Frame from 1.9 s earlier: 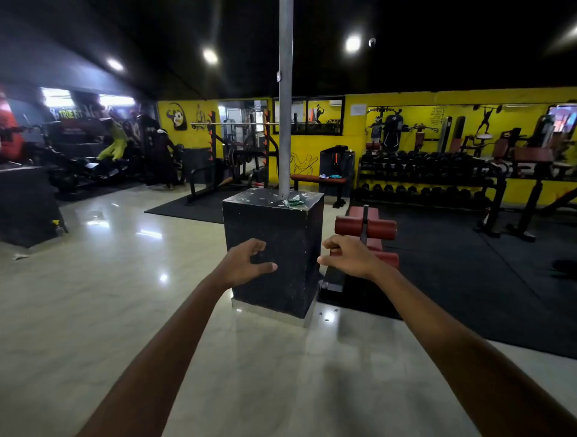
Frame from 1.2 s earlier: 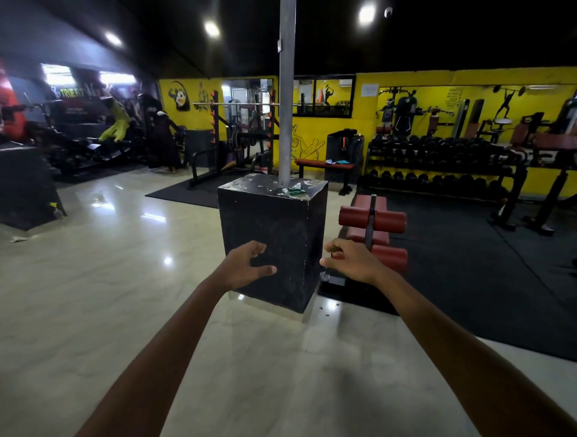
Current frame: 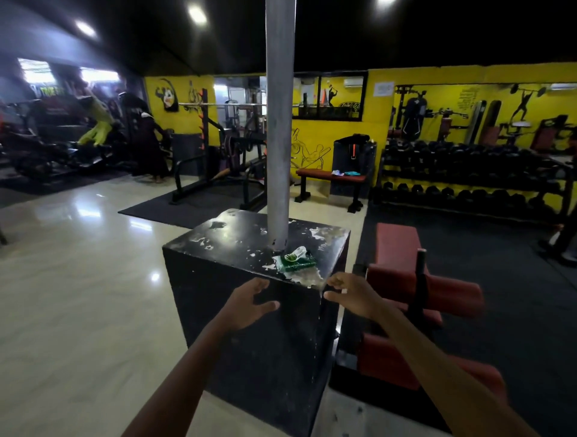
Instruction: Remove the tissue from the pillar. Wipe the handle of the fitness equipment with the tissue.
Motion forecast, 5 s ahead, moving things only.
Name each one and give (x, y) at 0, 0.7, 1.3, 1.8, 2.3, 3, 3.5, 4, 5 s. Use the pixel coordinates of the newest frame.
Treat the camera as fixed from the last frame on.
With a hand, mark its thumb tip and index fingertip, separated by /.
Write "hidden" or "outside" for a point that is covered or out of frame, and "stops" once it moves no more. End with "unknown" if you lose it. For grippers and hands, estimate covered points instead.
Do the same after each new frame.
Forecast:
white tissue: hidden hidden (299, 254) (302, 246) (301, 232) (181, 277) hidden hidden hidden
left hand: (278, 303)/(270, 281) (304, 255)/(296, 252) (287, 256)/(288, 245) (291, 255)/(289, 255) (295, 253)/(288, 248) (113, 368)/(68, 379) unknown
right hand: (324, 294)/(327, 286) (313, 254)/(310, 249) (301, 251)/(302, 250) (308, 237)/(309, 236) (307, 225)/(308, 224) (174, 271)/(178, 270) unknown

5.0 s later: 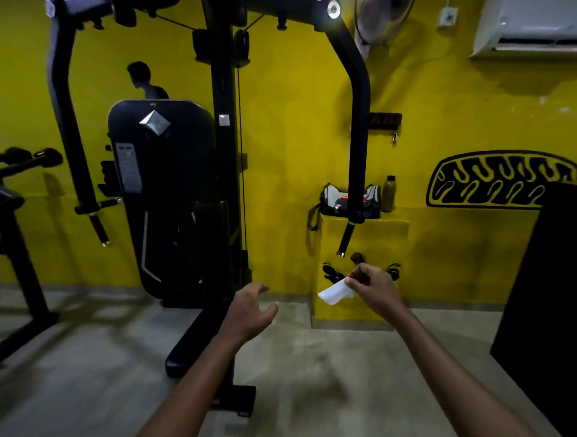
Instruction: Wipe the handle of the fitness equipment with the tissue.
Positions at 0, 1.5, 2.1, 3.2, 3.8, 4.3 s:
white tissue: (336, 292) (319, 216) (324, 214) (326, 219) (351, 222) (342, 227)
left hand: (277, 297)/(267, 282) (319, 214)/(321, 217) (322, 211)/(324, 213) (323, 217)/(324, 217) (335, 200)/(341, 189) (352, 187)/(357, 172)
right hand: (345, 277)/(348, 279) (324, 210)/(325, 211) (324, 212)/(325, 210) (328, 217)/(332, 214) (353, 219)/(353, 221) (342, 227)/(346, 221)

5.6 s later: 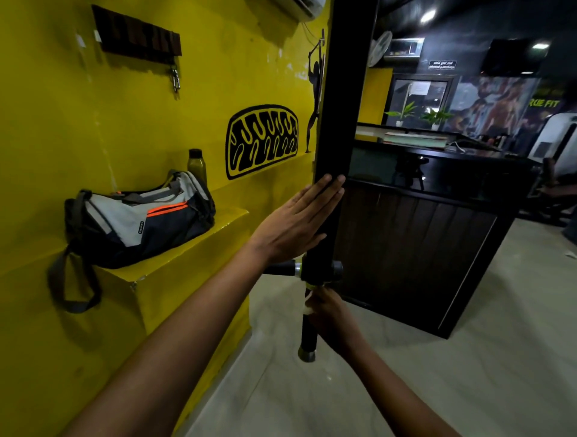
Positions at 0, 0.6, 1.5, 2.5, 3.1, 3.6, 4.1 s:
white tissue: (308, 305) (308, 320) (307, 318) (303, 343) (308, 306) (328, 293) (321, 311)
left hand: (325, 230)/(337, 187) (327, 234)/(339, 189) (326, 245)/(337, 202) stops
right hand: (311, 305)/(306, 298) (309, 320)/(309, 313) (309, 326)/(307, 317) (304, 345)/(302, 331) (314, 310)/(311, 299) (324, 288)/(320, 302) (317, 316)/(317, 312)

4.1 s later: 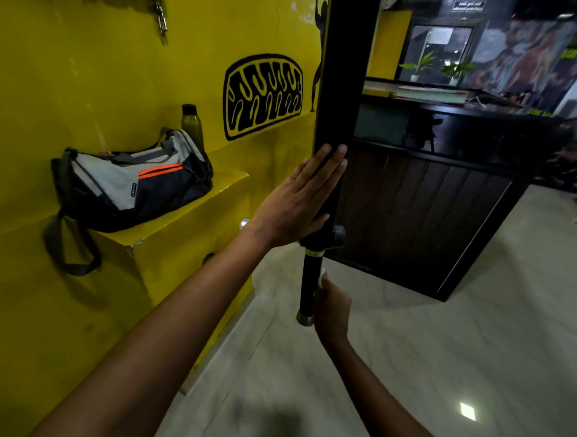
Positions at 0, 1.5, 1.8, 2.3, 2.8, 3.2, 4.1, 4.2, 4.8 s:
white tissue: (322, 277) hidden hidden hidden (310, 259) hidden hidden hidden hidden
right hand: (317, 281)/(318, 277) (325, 298)/(326, 282) (321, 307)/(324, 293) (326, 280)/(326, 273) (307, 269)/(306, 253) (313, 301)/(314, 303) (315, 292)/(317, 294) (328, 302)/(321, 296) (329, 305)/(328, 302)

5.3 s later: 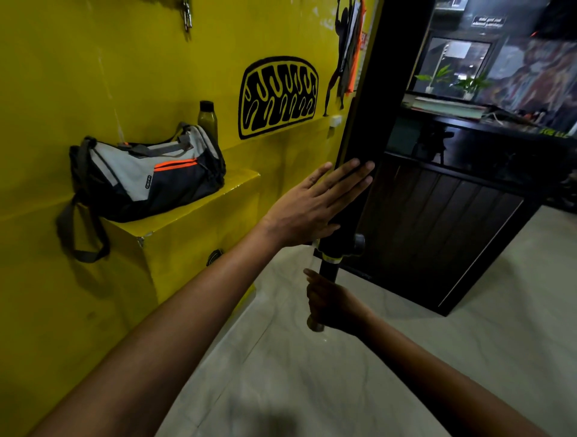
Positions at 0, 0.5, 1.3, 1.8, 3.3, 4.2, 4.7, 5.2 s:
left hand: (339, 221)/(363, 174) (338, 206)/(366, 161) (354, 170)/(385, 115) (347, 174)/(374, 121) (350, 175)/(377, 121) (350, 176)/(376, 123) (350, 176)/(375, 123) (345, 175)/(370, 122)
right hand: (340, 310)/(335, 312) (318, 275)/(311, 267) (298, 257)/(298, 235) (291, 250)/(290, 232) (316, 252)/(314, 246) (295, 223)/(290, 217) (288, 225)/(285, 220) (272, 226)/(275, 221)

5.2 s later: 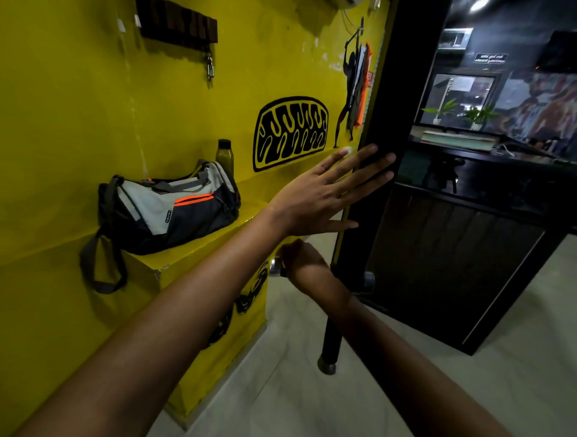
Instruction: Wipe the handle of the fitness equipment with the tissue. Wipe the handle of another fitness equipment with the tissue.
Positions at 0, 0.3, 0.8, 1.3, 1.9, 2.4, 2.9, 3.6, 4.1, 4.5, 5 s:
white tissue: hidden hidden (314, 270) (313, 272) (310, 268) (315, 269) (320, 270) (499, 306) outside hidden hidden
right hand: (286, 264)/(289, 258) (326, 290)/(320, 282) (318, 282)/(319, 276) (314, 282)/(315, 287) (312, 279)/(315, 285) unknown

